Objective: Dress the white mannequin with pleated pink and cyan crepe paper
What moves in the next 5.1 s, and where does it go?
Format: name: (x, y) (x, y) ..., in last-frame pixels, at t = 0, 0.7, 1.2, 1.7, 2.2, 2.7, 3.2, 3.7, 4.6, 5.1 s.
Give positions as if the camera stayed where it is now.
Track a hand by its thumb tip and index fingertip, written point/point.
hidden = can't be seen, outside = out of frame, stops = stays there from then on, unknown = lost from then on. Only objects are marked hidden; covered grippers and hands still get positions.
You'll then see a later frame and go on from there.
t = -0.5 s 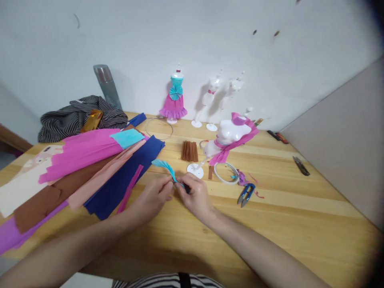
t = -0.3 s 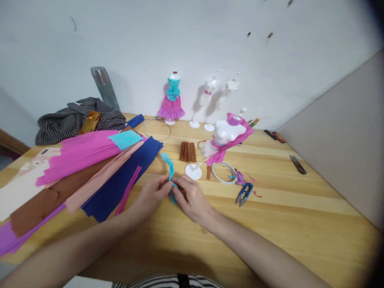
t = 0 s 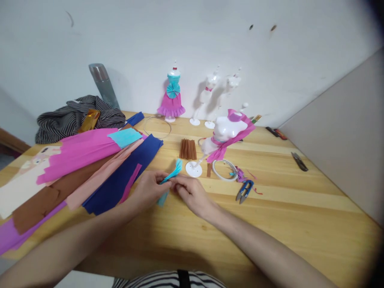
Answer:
pleated cyan crepe paper: (169, 178) (168, 185) (165, 187) (165, 186) (164, 186) (166, 183) (166, 182) (167, 182) (165, 182) (162, 185)
left hand: (171, 183)/(174, 184) (160, 184)/(165, 185) (158, 196)/(166, 184) (154, 191)/(158, 184) (156, 186)/(156, 186) (158, 185)/(158, 185) (159, 182)/(159, 185) (161, 183)/(158, 187) (161, 182)/(161, 184) (161, 192)/(162, 183)
right hand: (180, 187)/(169, 191) (176, 185)/(169, 180) (180, 178)/(172, 176) (184, 175)/(174, 174) (176, 184)/(170, 181) (178, 183)/(171, 183) (166, 192)/(166, 179) (166, 190)/(172, 184) (167, 186)/(170, 186) (167, 185)/(169, 188)

